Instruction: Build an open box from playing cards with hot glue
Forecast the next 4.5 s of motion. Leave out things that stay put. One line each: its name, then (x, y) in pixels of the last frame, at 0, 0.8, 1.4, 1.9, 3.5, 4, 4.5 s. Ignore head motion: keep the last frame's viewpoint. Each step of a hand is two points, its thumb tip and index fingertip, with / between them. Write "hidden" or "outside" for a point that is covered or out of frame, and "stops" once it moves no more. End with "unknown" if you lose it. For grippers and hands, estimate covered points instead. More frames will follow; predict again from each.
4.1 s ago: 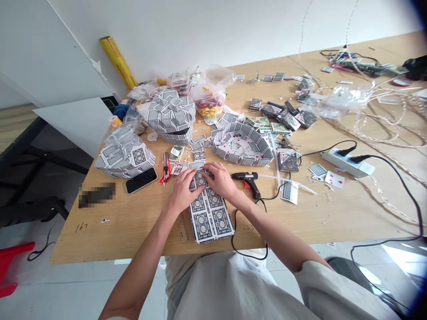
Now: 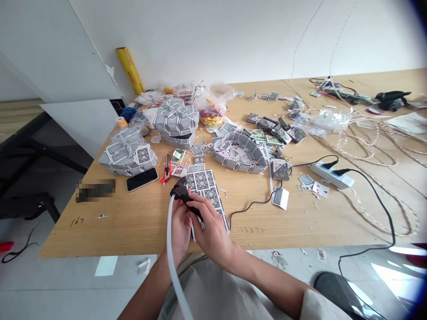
black and orange hot glue gun: (184, 196) (150, 205) (162, 207) (169, 204) (170, 210) (171, 212) (173, 213)
spades playing card with black patterned back: (201, 181) (202, 177) (204, 194) (209, 197) (211, 198) stops
left hand: (188, 203)/(190, 193) (155, 209)/(162, 207) (169, 209)/(173, 215) (177, 208)/(177, 217) (177, 215)/(176, 223) (178, 217)/(176, 226) (180, 217)/(175, 231)
right hand: (194, 214)/(184, 206) (203, 185)/(201, 179) (206, 194)/(208, 191) (212, 198)/(210, 194) (214, 198)/(212, 193) stops

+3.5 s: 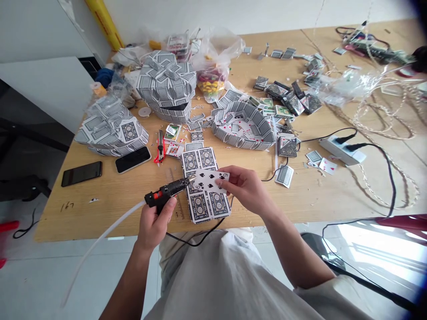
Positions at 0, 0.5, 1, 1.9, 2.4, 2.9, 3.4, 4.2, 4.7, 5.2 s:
black and orange hot glue gun: (165, 194) (167, 195) (169, 197) (134, 190) (142, 189) stops
spades playing card with black patterned back: (211, 181) (213, 179) (213, 179) (211, 173) (218, 169) (204, 178) (198, 159) stops
left hand: (173, 200)/(173, 207) (175, 202)/(173, 210) (176, 202)/(173, 215) (135, 186)/(144, 198) (142, 194)/(140, 208) (198, 183)/(197, 190) (192, 158)/(186, 170) (190, 161)/(189, 168) (192, 153)/(194, 151) (192, 153)/(193, 151)
right hand: (215, 181)/(213, 175) (216, 179)/(215, 173) (215, 179)/(214, 173) (211, 183)/(218, 173) (218, 173)/(216, 177) (205, 184)/(211, 198) (211, 150)/(208, 150) (202, 150)/(199, 151) stops

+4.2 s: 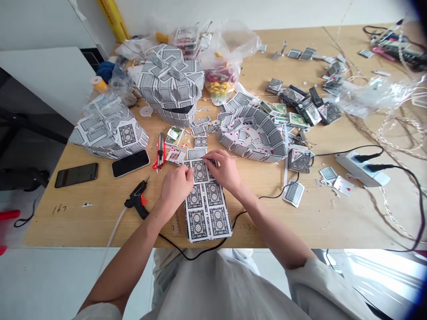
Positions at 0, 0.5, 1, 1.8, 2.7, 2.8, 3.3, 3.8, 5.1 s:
left hand: (191, 170)/(189, 178) (193, 163)/(195, 160) (194, 163)/(194, 160) (194, 162)/(194, 160) (194, 161)/(194, 163) (194, 162)/(194, 164) (194, 162)/(195, 165) (196, 154)/(196, 156) (196, 156)/(193, 158)

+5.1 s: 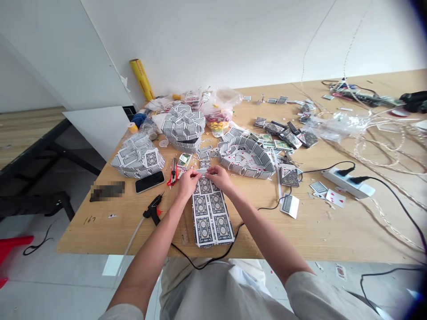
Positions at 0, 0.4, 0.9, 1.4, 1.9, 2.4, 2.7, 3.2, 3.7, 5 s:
black and orange hot glue gun: (153, 209) (153, 209) (153, 209) (153, 209) (153, 209) (153, 209) (153, 209) (152, 209) (155, 210) (184, 219)
spades playing card with black patterned back: hidden hidden hidden (150, 158) (126, 159) (204, 228) (218, 219) (226, 211) (231, 204) (220, 220)
left hand: (202, 174)/(200, 176) (169, 188)/(170, 191) (150, 198)/(151, 195) (154, 165)/(155, 163) (131, 153)/(130, 153) (201, 227)/(198, 233) (158, 216)/(153, 231) (160, 218)/(156, 222) (159, 215)/(162, 216) (190, 225)/(191, 226)
right hand: (205, 175)/(207, 172) (214, 175)/(216, 175) (227, 186)/(227, 189) (238, 193)/(238, 196) (238, 192)/(238, 196) (209, 223)/(205, 212) (217, 215)/(214, 211) (226, 209)/(227, 206) (235, 208)/(230, 209) (224, 213)/(210, 216)

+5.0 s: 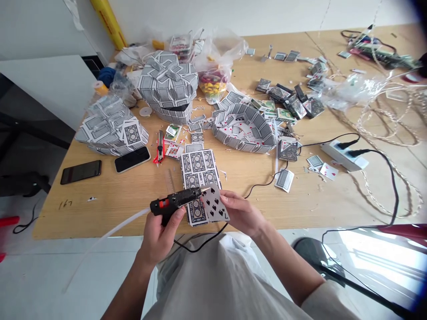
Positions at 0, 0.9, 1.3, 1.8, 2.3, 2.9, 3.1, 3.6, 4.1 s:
black and orange hot glue gun: (173, 203) (174, 202) (174, 203) (172, 201) (167, 202) (168, 213) (182, 221) (189, 221) (190, 218)
spades playing card with black patterned back: (215, 204) (211, 206) (211, 207) (213, 204) (213, 202) (214, 195) (214, 195) (215, 195) (216, 192)
left hand: (180, 209)/(182, 209) (182, 209)/(184, 204) (182, 209)/(184, 206) (179, 208)/(181, 209) (176, 209)/(176, 214) (176, 219)/(178, 217) (185, 227)/(187, 224) (191, 226)/(191, 224) (191, 225)/(191, 223)
right hand: (220, 197)/(203, 198) (216, 200)/(202, 203) (215, 201)/(202, 203) (218, 198)/(203, 201) (220, 198)/(205, 200) (220, 190)/(206, 193) (220, 188)/(206, 193) (222, 189)/(207, 191) (222, 186)/(210, 191)

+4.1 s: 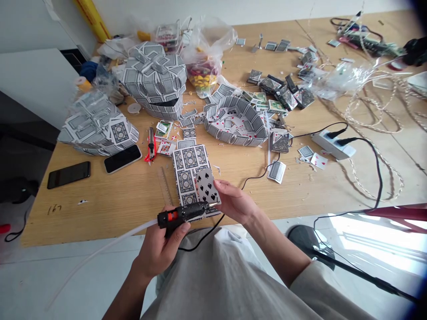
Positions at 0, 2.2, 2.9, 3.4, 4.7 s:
black and orange hot glue gun: (181, 215) (125, 197) stops
spades playing card with black patterned back: (207, 188) (203, 181) (201, 180) (197, 183) (195, 180)
left hand: (184, 222)/(184, 220) (153, 198)/(150, 206) (194, 181)/(194, 185) (188, 179)/(187, 185) (191, 188)/(193, 172)
right hand: (213, 181)/(201, 187) (192, 188)/(203, 181) (193, 185)/(204, 182) (205, 178)/(202, 178) (200, 178)/(201, 167)

